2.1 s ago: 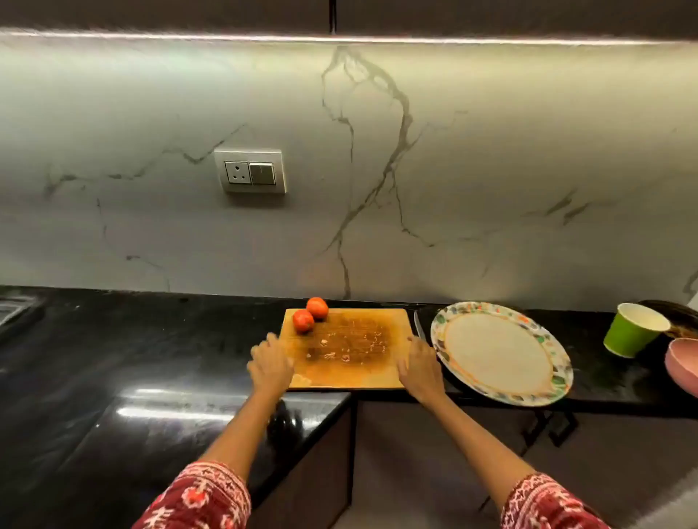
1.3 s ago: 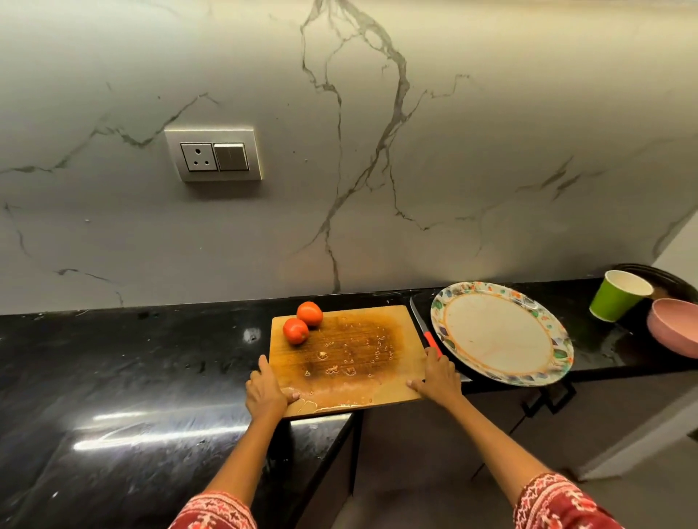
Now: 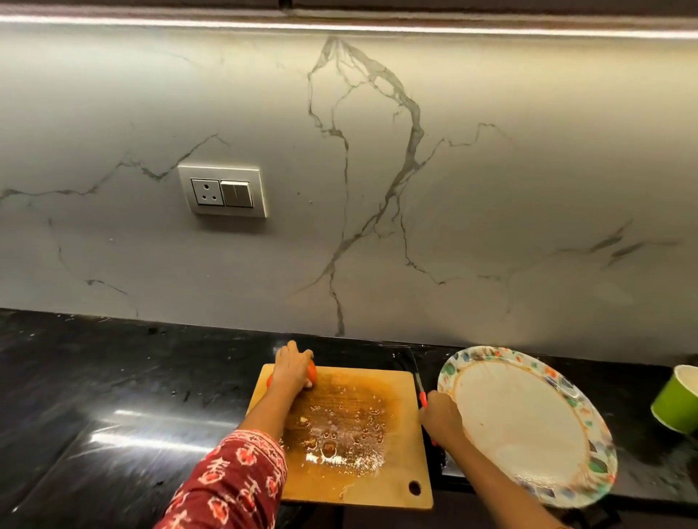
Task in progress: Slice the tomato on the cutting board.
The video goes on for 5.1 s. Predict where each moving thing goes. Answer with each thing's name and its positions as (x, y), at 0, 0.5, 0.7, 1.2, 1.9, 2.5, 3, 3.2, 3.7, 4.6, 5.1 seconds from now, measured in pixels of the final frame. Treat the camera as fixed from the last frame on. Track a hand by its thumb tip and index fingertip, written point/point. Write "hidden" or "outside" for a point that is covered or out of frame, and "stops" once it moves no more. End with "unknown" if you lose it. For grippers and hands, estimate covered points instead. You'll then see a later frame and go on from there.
red-handled knife: (421, 392) (402, 377) (400, 390) (382, 411) (368, 418) (362, 439) (359, 457) (359, 454) (358, 453) (353, 455) (356, 462)
red tomato: (308, 374) (314, 407) (318, 439) (327, 442) (337, 445) stops
left hand: (310, 383)/(308, 351) (322, 425)/(320, 386) (323, 460)/(325, 406) (344, 455)/(333, 408) (343, 460)/(338, 415) (351, 460)/(345, 422) stops
right hand: (426, 403)/(426, 412) (415, 396)/(414, 402) (404, 404)/(406, 414) (372, 427)/(373, 432) (357, 447)/(354, 438) (366, 455)/(357, 469) (364, 471)/(362, 469) (365, 467)/(364, 467) (363, 468)/(364, 466) (359, 463)/(359, 458) (363, 477)/(364, 472)

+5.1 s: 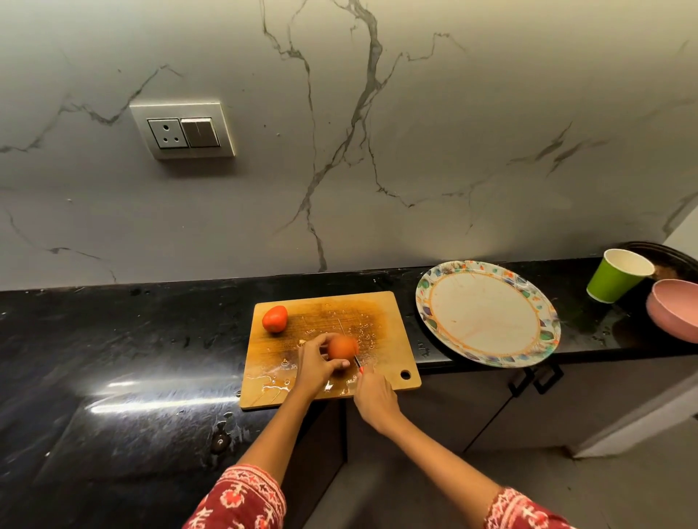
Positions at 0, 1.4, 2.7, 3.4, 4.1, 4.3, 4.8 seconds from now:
red-handled knife: (356, 359) (360, 347) (352, 344) (353, 357) (354, 359) (357, 369) (365, 371)
right hand: (362, 373)/(362, 371) (362, 361)/(360, 348) (355, 357)/(355, 351) (356, 367)/(354, 361) (354, 374)/(356, 369) (364, 385)/(363, 384) (374, 389)/(375, 391)

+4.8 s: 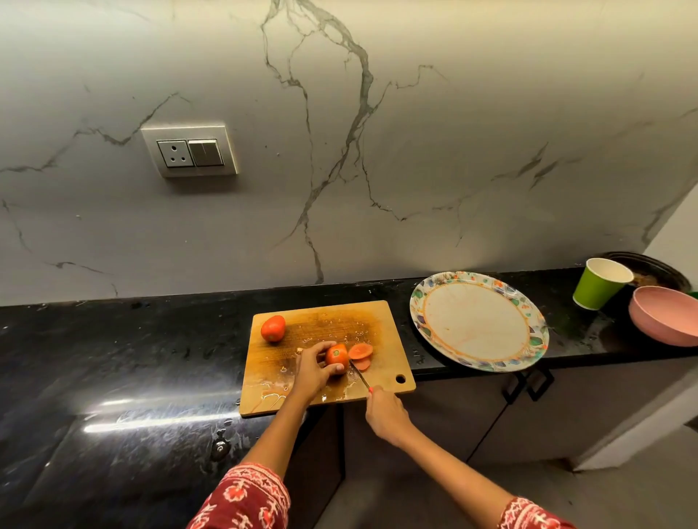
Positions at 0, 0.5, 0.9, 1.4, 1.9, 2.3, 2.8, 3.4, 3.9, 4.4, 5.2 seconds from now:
red-handled knife: (362, 377) (354, 359) (354, 361) (351, 354) (350, 351) (349, 354) (344, 356) (349, 365) (350, 367) (351, 375) (364, 369)
right hand: (371, 394)/(372, 397) (359, 372)/(358, 391) (361, 373)/(354, 387) (359, 370)/(356, 382) (355, 362)/(352, 373) (353, 365)/(351, 379) (350, 367)/(347, 381) (351, 376)/(350, 383) (353, 379)/(352, 383) (356, 390)/(356, 392) (368, 382)/(365, 396)

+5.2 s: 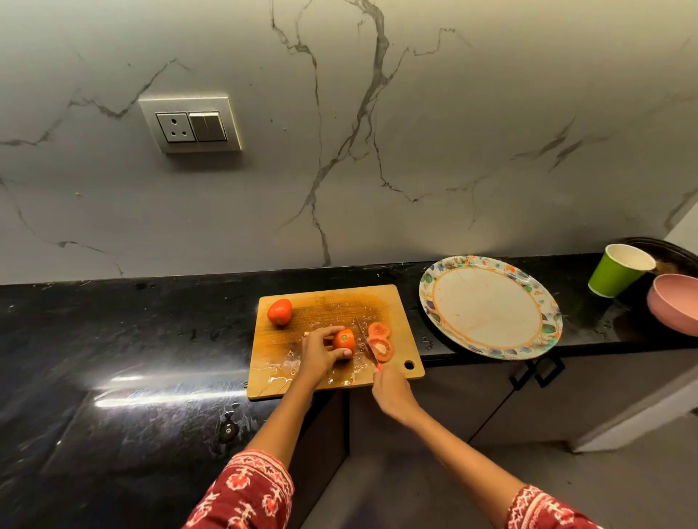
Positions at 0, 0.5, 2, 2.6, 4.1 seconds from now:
red-handled knife: (372, 354) (358, 343) (355, 339) (354, 346) (380, 358)
right hand: (376, 368)/(373, 382) (364, 352)/(359, 357) (359, 353)/(355, 367) (358, 355)/(356, 365) (387, 373)/(385, 386)

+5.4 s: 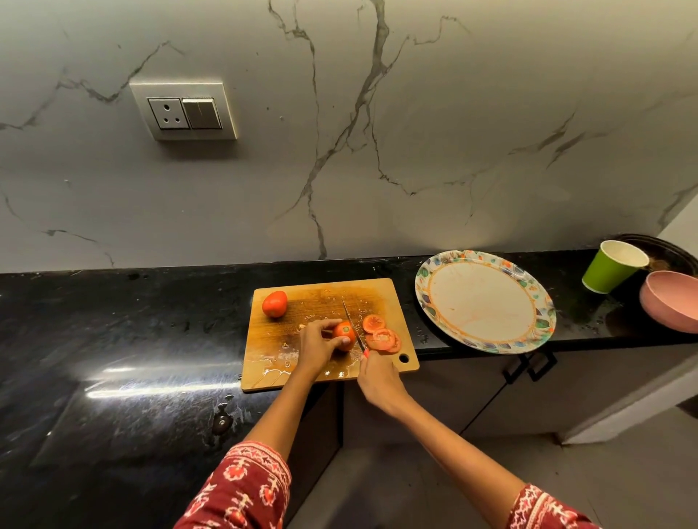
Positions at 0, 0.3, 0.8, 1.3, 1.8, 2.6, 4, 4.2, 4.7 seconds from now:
red-handled knife: (359, 338) (352, 330) (353, 334) (353, 339) (351, 337) (353, 350) (362, 364) (364, 342) (358, 334)
right hand: (365, 354)/(362, 362) (356, 343)/(354, 354) (358, 347)/(358, 358) (359, 350)/(356, 361) (357, 350)/(356, 359) (354, 359)/(354, 365) (375, 378)/(375, 380) (370, 357)/(367, 374) (365, 349)/(364, 355)

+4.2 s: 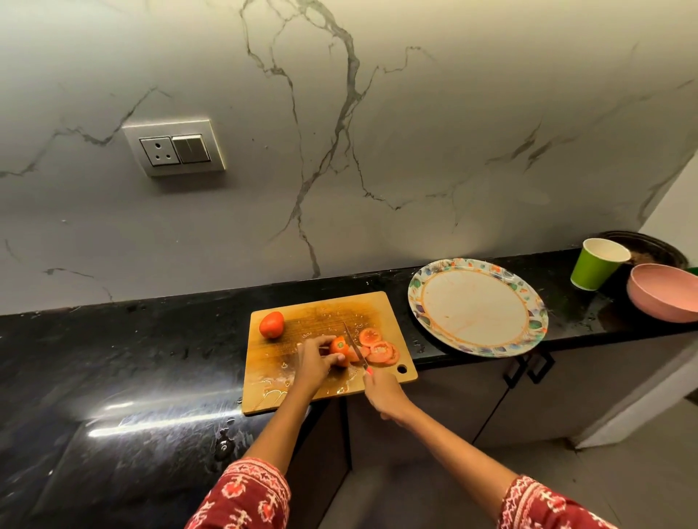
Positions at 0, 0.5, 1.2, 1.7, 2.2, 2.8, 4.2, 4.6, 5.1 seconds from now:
red-handled knife: (360, 356) (354, 348) (361, 348) (357, 344) (350, 342) (346, 344) (346, 355) (353, 368) (359, 383)
right hand: (368, 370)/(366, 387) (362, 362)/(361, 369) (366, 361)/(366, 370) (361, 357)/(361, 367) (355, 355)/(355, 361) (349, 357)/(348, 353) (350, 366)/(351, 375) (356, 379)/(357, 389) (368, 393)/(373, 396)

